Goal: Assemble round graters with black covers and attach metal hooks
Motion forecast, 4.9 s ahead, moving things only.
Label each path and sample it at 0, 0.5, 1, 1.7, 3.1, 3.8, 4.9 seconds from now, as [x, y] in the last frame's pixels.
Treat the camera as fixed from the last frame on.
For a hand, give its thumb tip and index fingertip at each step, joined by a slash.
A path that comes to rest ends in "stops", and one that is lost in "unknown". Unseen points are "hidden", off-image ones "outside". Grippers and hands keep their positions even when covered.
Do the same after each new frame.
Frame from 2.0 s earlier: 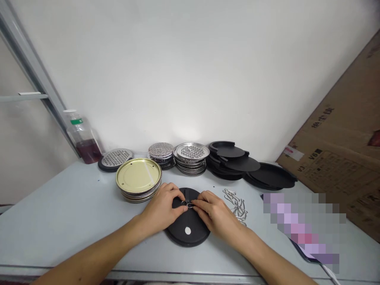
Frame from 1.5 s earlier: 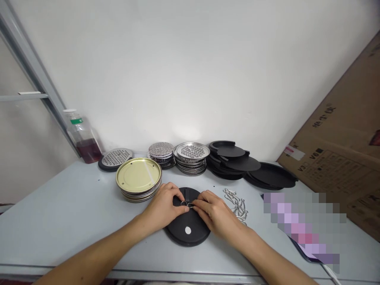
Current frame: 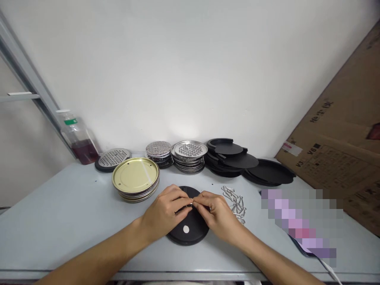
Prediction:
round grater with black cover: [186, 216] [186, 216] [186, 216] [186, 216] [187, 227] [186, 226] [186, 220]
small metal hook: [192, 203] [191, 198] [191, 199] [191, 198] [188, 192] stops
left hand: [189, 205]/[196, 204] [186, 202]/[191, 192] [185, 199]/[187, 200] [183, 195]/[186, 198] [180, 192]/[183, 194] stops
right hand: [196, 202]/[189, 211] [195, 199]/[190, 201] [194, 202]/[189, 202] [196, 199]/[192, 203] [193, 193]/[189, 196] [195, 195]/[185, 194] [194, 194]/[185, 194]

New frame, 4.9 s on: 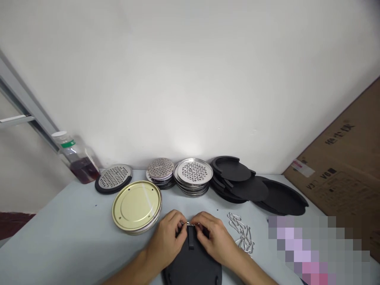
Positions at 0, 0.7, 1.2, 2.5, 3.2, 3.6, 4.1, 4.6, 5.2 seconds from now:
round grater with black cover: [192, 262] [192, 265] [193, 271] stops

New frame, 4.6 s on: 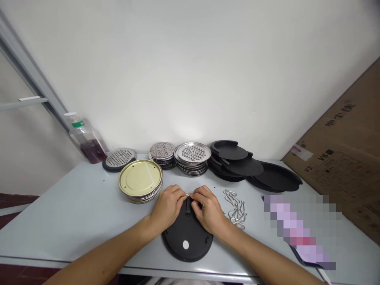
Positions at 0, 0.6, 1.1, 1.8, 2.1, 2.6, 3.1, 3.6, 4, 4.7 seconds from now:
left hand: [184, 197]/[186, 201] [182, 194]/[187, 195] [190, 190]/[196, 191] [193, 207]/[195, 191] [193, 206]/[194, 188] [185, 193]/[193, 191] [184, 192]/[189, 193] [183, 194]/[189, 195] stops
right hand: [194, 199]/[187, 202] [196, 199]/[186, 196] [200, 195]/[192, 194] [199, 194]/[196, 194] [198, 192]/[196, 192] [195, 194]/[189, 195] [196, 196]/[188, 194] [196, 197]/[186, 195] [196, 200]/[185, 198] [198, 198]/[188, 197]

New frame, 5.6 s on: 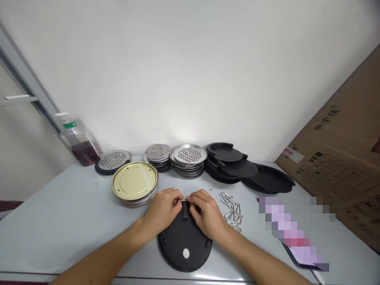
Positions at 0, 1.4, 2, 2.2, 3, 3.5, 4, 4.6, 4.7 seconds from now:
left hand: [177, 201]/[183, 204] [181, 201]/[185, 205] [182, 199]/[189, 192] [187, 205]/[189, 199] [191, 223]/[192, 199] stops
right hand: [192, 204]/[183, 203] [192, 203]/[185, 204] [194, 201]/[189, 203] [195, 201]/[192, 202] stops

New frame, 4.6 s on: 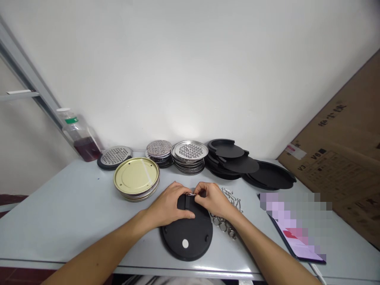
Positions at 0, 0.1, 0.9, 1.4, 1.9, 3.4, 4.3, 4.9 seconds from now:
round grater with black cover: [186, 226] [186, 226] [186, 226] [186, 225] [186, 230] [175, 222] [186, 223] [194, 201]
small metal hook: [191, 194] [191, 194] [191, 194] [193, 194] [193, 191] [188, 183] [178, 182] hidden
left hand: [192, 217]/[192, 195] [193, 218]/[193, 195] [192, 219]/[193, 195] [193, 219]/[193, 195] [192, 197]/[193, 195] [187, 176]/[189, 183] [181, 174]/[186, 177] [181, 178]/[183, 175]
right hand: [199, 198]/[195, 198] [199, 198]/[195, 198] [200, 197]/[195, 196] [200, 195]/[195, 196] [194, 188]/[193, 191] [193, 218]/[182, 189] [191, 194]/[185, 184] [203, 176]/[198, 175]

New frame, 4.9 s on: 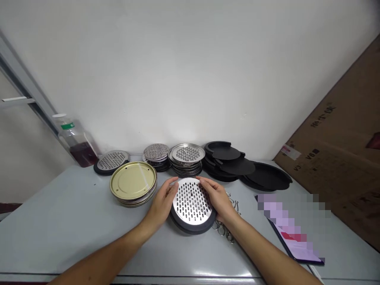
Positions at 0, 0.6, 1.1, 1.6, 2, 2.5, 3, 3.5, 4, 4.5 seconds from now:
left hand: [179, 182]/[180, 178] [172, 180]/[177, 175] [173, 182]/[178, 178] [176, 184]/[178, 180] [178, 184]/[177, 173] [182, 186]/[179, 176] [186, 193]/[179, 173] [189, 197]/[181, 174] [183, 185]/[180, 174] [200, 242]/[206, 204]

